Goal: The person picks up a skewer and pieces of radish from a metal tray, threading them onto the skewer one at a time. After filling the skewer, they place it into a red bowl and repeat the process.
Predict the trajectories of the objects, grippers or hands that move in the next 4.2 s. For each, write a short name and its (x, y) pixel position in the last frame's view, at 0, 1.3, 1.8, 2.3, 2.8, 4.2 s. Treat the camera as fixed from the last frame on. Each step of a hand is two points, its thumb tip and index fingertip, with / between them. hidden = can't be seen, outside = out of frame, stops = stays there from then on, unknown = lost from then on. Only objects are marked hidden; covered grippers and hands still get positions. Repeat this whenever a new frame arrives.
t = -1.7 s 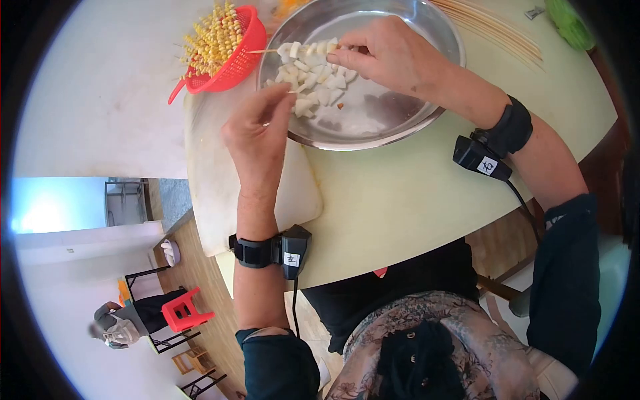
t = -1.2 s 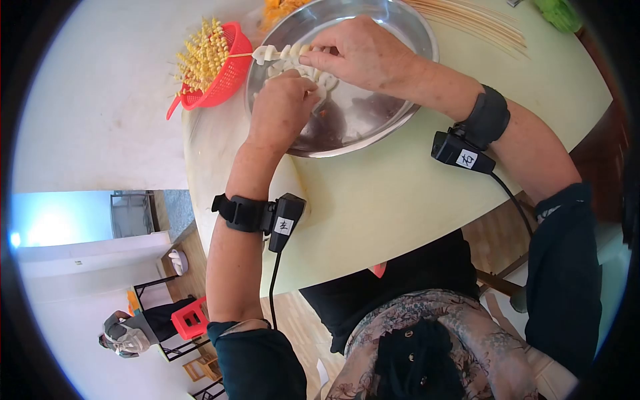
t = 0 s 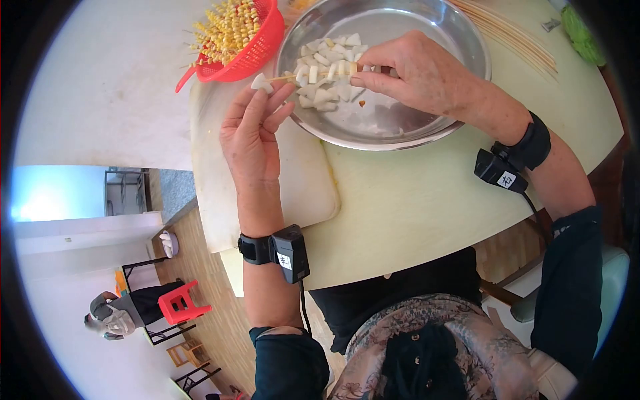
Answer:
wooden skewer with radish pieces: (332, 72) (331, 77) (330, 76) (331, 77) (331, 81) (358, 8)
white radish piece: (261, 83) (260, 87) (260, 85) (261, 83) (281, 80) outside
left hand: (258, 95)/(264, 83) (259, 92)/(264, 85) (263, 93)/(258, 83) (263, 94)/(257, 80) (273, 95)/(268, 79) (316, 74)/(317, 55)
right hand: (360, 79)/(374, 80) (360, 82)/(372, 85) (359, 82)/(376, 83) (358, 85)/(379, 84) (356, 87)/(377, 90) (376, 10)/(396, 40)

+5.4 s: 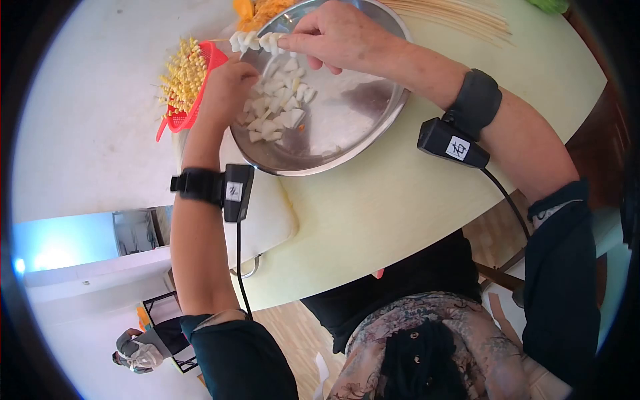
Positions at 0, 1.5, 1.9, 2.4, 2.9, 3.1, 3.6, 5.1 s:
wooden skewer with radish pieces: (268, 43) (268, 120) (268, 119) (269, 118) (267, 121) (266, 122) (266, 128) (249, 57)
white radish piece: (236, 42) (240, 131) (240, 131) (240, 130) (238, 132) (237, 133) (238, 139) (214, 63)
left hand: (253, 82)/(256, 78) (218, 150)/(216, 143) (217, 151)/(215, 144) (216, 150)/(213, 144) (218, 149)/(214, 144) (217, 151)/(213, 145) (220, 150)/(215, 143) (235, 141)/(229, 129)
right hand: (280, 45)/(310, 60) (287, 118)/(311, 114) (288, 117)/(311, 114) (290, 116)/(310, 110) (288, 122)/(310, 112) (287, 125)/(310, 114) (284, 129)/(311, 122) (268, 60)/(299, 73)

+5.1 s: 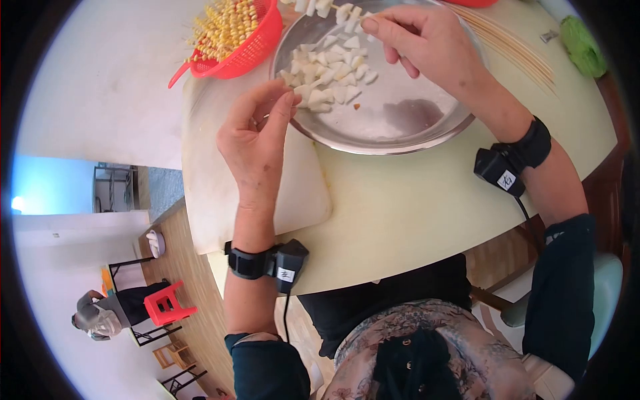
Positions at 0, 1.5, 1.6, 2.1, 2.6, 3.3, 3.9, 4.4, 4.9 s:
wooden skewer with radish pieces: (342, 13) (329, 75) (328, 78) (330, 78) (330, 81) (328, 83) (332, 86) (332, 84) (336, 94)
white radish piece: (301, 4) (291, 77) (291, 81) (292, 80) (294, 83) (290, 83) (295, 86) (294, 86) (300, 94)
cream-colored radish piece: hidden (280, 82) (280, 85) (281, 85) (283, 88) (279, 87) (282, 92) (284, 91) (287, 95)
left hand: (287, 97)/(282, 82) (254, 95)/(260, 83) (256, 96)/(261, 86) (257, 94)/(258, 88) (265, 94)/(260, 89) (260, 95)/(251, 84) (262, 100)/(253, 89) unknown
right hand: (366, 23)/(384, 48) (359, 83)/(372, 83) (359, 87)/(372, 87) (360, 84)/(374, 87) (362, 87)/(380, 91) (359, 88)/(371, 94) (361, 90)/(376, 96) (363, 90)/(385, 89) (363, 95)/(384, 103)

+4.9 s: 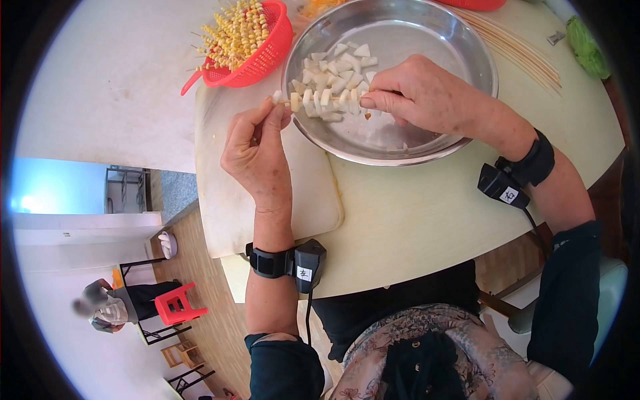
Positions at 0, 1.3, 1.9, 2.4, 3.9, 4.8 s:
wooden skewer with radish pieces: (342, 100) (339, 91) (359, 10) (352, 13) (333, 77) (335, 89)
white radish piece: (308, 101) (304, 93) outside outside (296, 79) (300, 93)
cream-colored radish piece: (296, 102) (292, 98) outside outside (283, 83) (289, 99)
white radish piece: (278, 97) (281, 93) outside outside (270, 78) (278, 95)
left hand: (276, 108)/(272, 98) (282, 107)/(261, 88) (336, 89)/(339, 78) (341, 83)/(349, 69) (266, 110)/(263, 95) (270, 107)/(269, 94)
right hand: (368, 101)/(390, 108) (368, 98)/(383, 99) (380, 16)/(397, 49) (373, 23)/(381, 41) (365, 83)/(379, 83) (367, 94)/(379, 96)

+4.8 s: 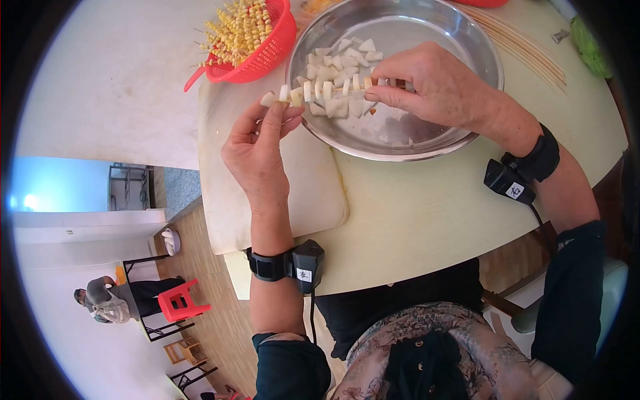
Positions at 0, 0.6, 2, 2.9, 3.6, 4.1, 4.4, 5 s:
wooden skewer with radish pieces: (343, 87) (340, 86) (358, 16) outside hidden hidden hidden hidden
white radish piece: (307, 91) (306, 90) (323, 18) hidden hidden hidden hidden hidden
cream-colored radish piece: (296, 97) (294, 95) (311, 22) hidden hidden hidden hidden hidden
white radish piece: (284, 93) (282, 92) (299, 19) hidden hidden hidden hidden hidden
white radish piece: (268, 99) (272, 95) (288, 22) hidden hidden hidden hidden hidden
left hand: (276, 105)/(275, 92) (274, 106)/(268, 88) (287, 113)/(269, 82) (300, 112)/(301, 93) (308, 120)/(308, 105) (313, 119)/(316, 108) (314, 120)/(317, 109) (310, 119)/(313, 105)
right hand: (376, 93)/(388, 95) (370, 90)/(387, 94) (396, 27)/(404, 25) outside (517, 38)/(517, 38) (521, 50)/(521, 50) (511, 50)/(515, 49) (524, 65)/(526, 62)

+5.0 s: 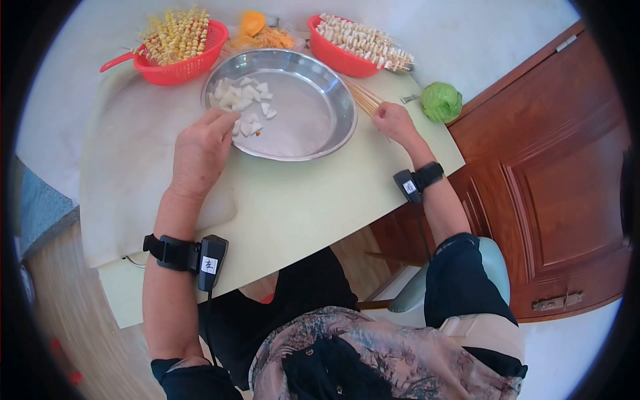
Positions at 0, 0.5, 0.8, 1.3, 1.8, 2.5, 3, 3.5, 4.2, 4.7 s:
thin wooden skewer: hidden (340, 49) (312, 43) (325, 53) (333, 56) (293, 76) (271, 99) (273, 101) (264, 105) (260, 112)
white radish piece: hidden hidden hidden hidden hidden (231, 77) (207, 94) stops
left hand: (227, 126)/(233, 115) (227, 126)/(235, 115) (229, 123)/(236, 111) (250, 118)/(260, 107) (262, 116)/(276, 110) (239, 83)/(236, 79) (209, 98)/(210, 87) stops
right hand: (376, 116)/(377, 115) (349, 60)/(346, 56) (323, 56)/(324, 52) (328, 63)/(326, 59) (335, 59)/(325, 60) (312, 87)/(301, 83) (294, 108)/(287, 101) (295, 108)/(290, 103) (291, 115)/(284, 106) (283, 122)/(277, 118)

